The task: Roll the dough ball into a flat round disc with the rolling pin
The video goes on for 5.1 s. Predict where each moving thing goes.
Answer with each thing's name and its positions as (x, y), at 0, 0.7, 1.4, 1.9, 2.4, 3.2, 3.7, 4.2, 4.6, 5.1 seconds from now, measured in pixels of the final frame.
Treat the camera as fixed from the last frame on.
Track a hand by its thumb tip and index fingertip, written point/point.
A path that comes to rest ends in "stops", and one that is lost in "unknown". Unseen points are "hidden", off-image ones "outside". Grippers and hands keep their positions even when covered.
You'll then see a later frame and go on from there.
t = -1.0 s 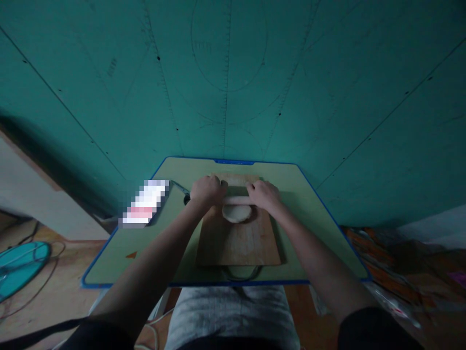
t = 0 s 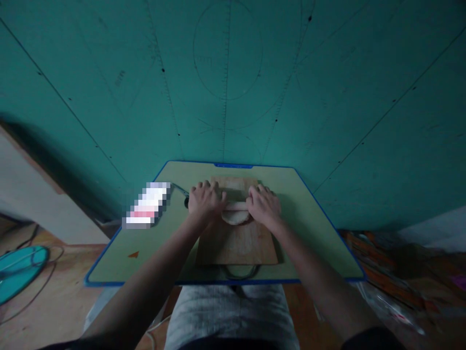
wooden rolling pin: (236, 206) (236, 221) (235, 208) (233, 202) (233, 200) (233, 203) (236, 213) (236, 223) (238, 227) (240, 226)
left hand: (223, 192)/(215, 190) (230, 228)/(221, 211) (229, 198)/(222, 198) (227, 186)/(220, 186) (225, 180)/(221, 180) (225, 184)/(216, 181) (226, 211)/(218, 195) (229, 240)/(221, 215) (233, 255)/(224, 225) (230, 222)/(229, 207)
right hand: (250, 197)/(249, 196) (248, 227)/(248, 210) (240, 199)/(244, 193) (241, 186)/(243, 189) (242, 182)/(242, 185) (245, 191)/(245, 185) (246, 210)/(247, 195) (252, 235)/(250, 211) (256, 244)/(252, 217) (256, 245)/(253, 218)

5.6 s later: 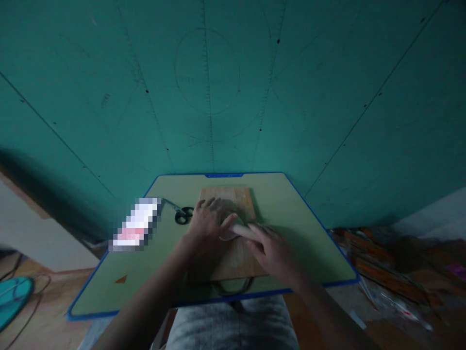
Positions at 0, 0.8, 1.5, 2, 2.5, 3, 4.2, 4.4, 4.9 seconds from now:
wooden rolling pin: (239, 229) (232, 230) (233, 228) (229, 232) (238, 228) (247, 219) (228, 226) (224, 227) (224, 223)
left hand: (234, 215)/(228, 212) (229, 218)/(226, 210) (231, 219)/(223, 214) (221, 212)/(220, 210) (239, 203)/(235, 200) (250, 192)/(248, 192) (212, 249)/(217, 227) (201, 260)/(218, 233) (234, 266)/(248, 238)
right hand: (251, 241)/(245, 226) (237, 240)/(235, 230) (236, 233)/(233, 225) (245, 247)/(236, 225) (249, 239)/(246, 221) (269, 222)/(259, 218) (240, 201)/(242, 201) (229, 194)/(230, 197) (204, 193)/(208, 194)

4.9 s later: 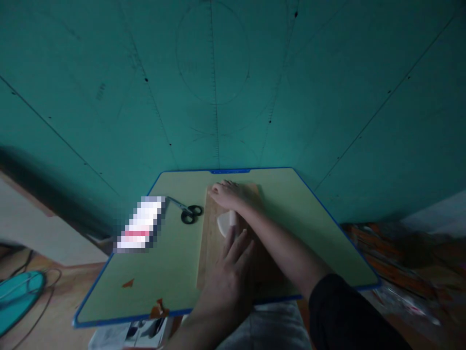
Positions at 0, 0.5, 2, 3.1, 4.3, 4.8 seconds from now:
wooden rolling pin: (232, 223) (246, 220) (231, 225) (236, 227) (243, 229) (231, 220)
left hand: (246, 270)/(260, 240) (267, 281)/(282, 253) (224, 230)/(222, 222) (218, 260)/(236, 229) (235, 272)/(259, 248) (213, 242)/(226, 242)
right hand: (209, 191)/(213, 192) (228, 193)/(222, 187) (240, 199)/(235, 196) (241, 201)/(231, 194) (242, 199)/(235, 192) (245, 197)/(235, 188)

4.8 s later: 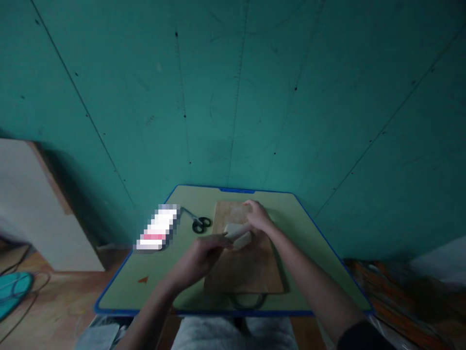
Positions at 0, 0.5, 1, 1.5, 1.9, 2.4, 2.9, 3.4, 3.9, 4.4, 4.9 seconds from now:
wooden rolling pin: (237, 233) (224, 225) (225, 228) (226, 233) (233, 238) (231, 237) (220, 240) (226, 236) (236, 237) (242, 234) (239, 232)
left hand: (223, 248)/(234, 249) (208, 225)/(210, 226) (211, 228)/(208, 232) (218, 237)/(210, 243) (228, 255)/(216, 249) (208, 269)/(220, 245) (209, 271)/(219, 250) (230, 276)/(242, 248) (252, 283)/(266, 257) (273, 281)/(281, 276) (225, 276)/(237, 238)
right hand: (250, 215)/(242, 205) (240, 211)/(238, 207) (239, 213)/(235, 211) (240, 218)/(236, 212) (247, 224)/(241, 220) (240, 218)/(237, 224) (212, 206)/(214, 205) (215, 211)/(214, 207) (227, 212)/(221, 206) (238, 209)/(231, 205) (236, 206)/(235, 206)

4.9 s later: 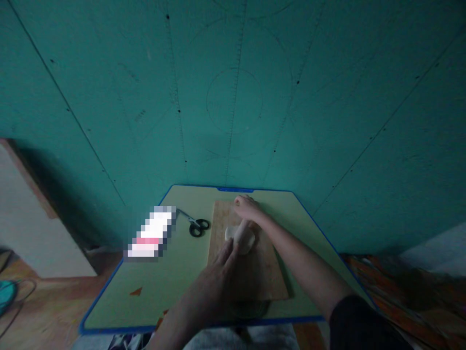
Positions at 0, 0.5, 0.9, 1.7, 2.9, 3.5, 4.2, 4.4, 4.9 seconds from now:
wooden rolling pin: (240, 233) (239, 237) (247, 241) (253, 243) (218, 207) (230, 222) (237, 219) stops
pale dough disc: (240, 239) (240, 239) (240, 239) (240, 239) (242, 239) (252, 243) (249, 238) stops
left hand: (226, 282)/(239, 242) (231, 261)/(235, 238) (241, 273)/(246, 246) (245, 272)/(246, 246) (219, 214)/(214, 213) (229, 226)/(226, 224) (247, 233)/(248, 233) stops
right hand: (235, 206)/(234, 206) (236, 207)/(236, 205) (249, 213)/(245, 211) (261, 221)/(255, 211) (235, 234)/(229, 225) (245, 231)/(247, 229) (249, 230)/(245, 225) (250, 230)/(244, 225) (250, 227)/(248, 231)

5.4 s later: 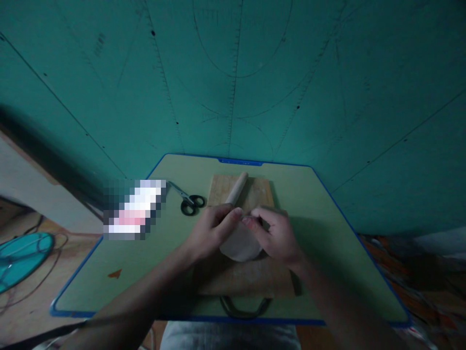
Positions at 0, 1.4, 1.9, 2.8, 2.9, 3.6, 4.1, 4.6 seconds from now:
pale dough disc: (241, 237) (247, 238) (256, 218) (256, 223) (255, 224) (250, 229) (249, 233) (249, 224)
left hand: (243, 212)/(233, 230) (246, 218)/(244, 227) (249, 219)/(243, 227) (255, 231)/(242, 239) (252, 226)/(242, 229) (248, 223)/(235, 234) (248, 222)/(237, 233) (246, 215)/(236, 226)
right hand: (243, 218)/(251, 231) (248, 210)/(256, 226) (268, 191)/(269, 210) (263, 198)/(261, 215) (259, 202)/(259, 218) (253, 207)/(250, 221) (250, 213)/(247, 224) (270, 188)/(264, 195)

